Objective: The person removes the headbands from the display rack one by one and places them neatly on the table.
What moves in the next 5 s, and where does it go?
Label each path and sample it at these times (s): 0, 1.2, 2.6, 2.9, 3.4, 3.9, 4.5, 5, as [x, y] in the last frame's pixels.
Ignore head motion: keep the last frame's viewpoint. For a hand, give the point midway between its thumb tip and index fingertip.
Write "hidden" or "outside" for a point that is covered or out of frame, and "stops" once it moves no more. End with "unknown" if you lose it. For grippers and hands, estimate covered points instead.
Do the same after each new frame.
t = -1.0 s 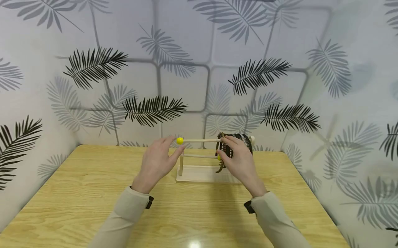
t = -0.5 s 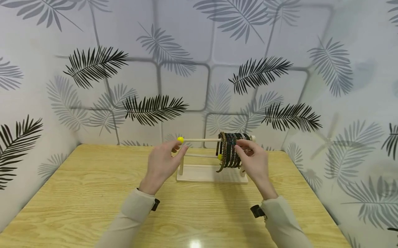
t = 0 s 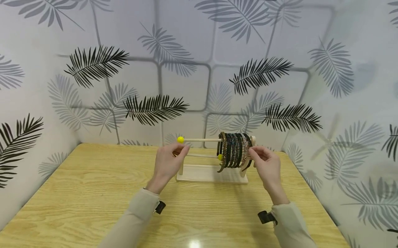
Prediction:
left hand: [191, 146] [202, 153] [214, 154] [217, 154] [221, 153] [224, 154] [224, 153] [218, 151]
right hand: [247, 147] [245, 168] [243, 174] stops

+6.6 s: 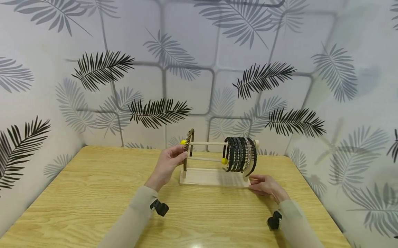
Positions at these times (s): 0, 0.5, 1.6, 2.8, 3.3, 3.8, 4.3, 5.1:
brown toothed headband: [189, 147] [184, 146] [167, 147] [141, 155] [135, 157] [129, 160] [123, 161] [112, 160]
left hand: [190, 149] [186, 147] [172, 149] [147, 156] [142, 160] [136, 163] [134, 163] [124, 161]

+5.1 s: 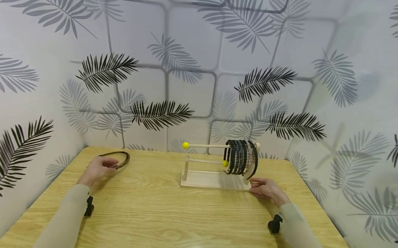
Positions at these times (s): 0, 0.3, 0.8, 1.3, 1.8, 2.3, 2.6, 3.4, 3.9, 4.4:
brown toothed headband: [114, 161] [109, 161] [102, 161] [100, 160] stops
left hand: [125, 163] [122, 163] [115, 166] [112, 165] [113, 162] [123, 157] [133, 157] [145, 158] [151, 155] [161, 158]

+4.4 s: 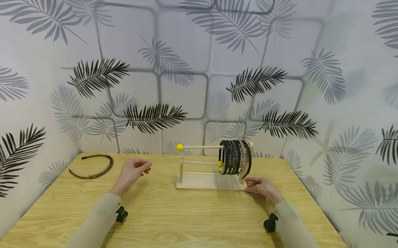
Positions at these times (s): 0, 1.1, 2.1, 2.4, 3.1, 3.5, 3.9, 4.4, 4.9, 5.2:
left hand: [156, 160] [175, 158] [186, 158] [189, 157] [201, 160] [205, 159] [210, 160] [217, 161] [223, 160] [225, 160]

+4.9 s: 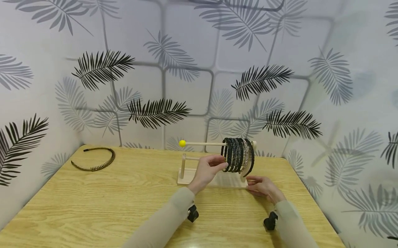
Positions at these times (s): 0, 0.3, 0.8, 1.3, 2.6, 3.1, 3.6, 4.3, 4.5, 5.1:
black toothed headband: [228, 155] [228, 154] [226, 154] [222, 154] [203, 153] [192, 150] [189, 150] [185, 150] [184, 150] [177, 147]
left hand: [226, 158] [228, 158] [228, 157] [224, 156] [206, 153] [196, 149] [193, 148] [186, 145] [184, 145] [179, 144]

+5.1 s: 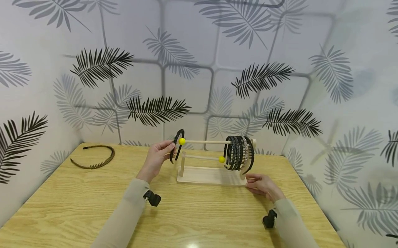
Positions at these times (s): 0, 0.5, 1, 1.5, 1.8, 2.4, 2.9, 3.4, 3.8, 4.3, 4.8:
black toothed headband: [177, 145] [169, 147] [161, 149] [152, 152] [147, 153] [142, 154] [138, 155] [136, 155] [135, 155] stops
left hand: [179, 142] [174, 144] [169, 148] [162, 149] [158, 150] [154, 152] [151, 153] [151, 153] [150, 153] [147, 151] [151, 149]

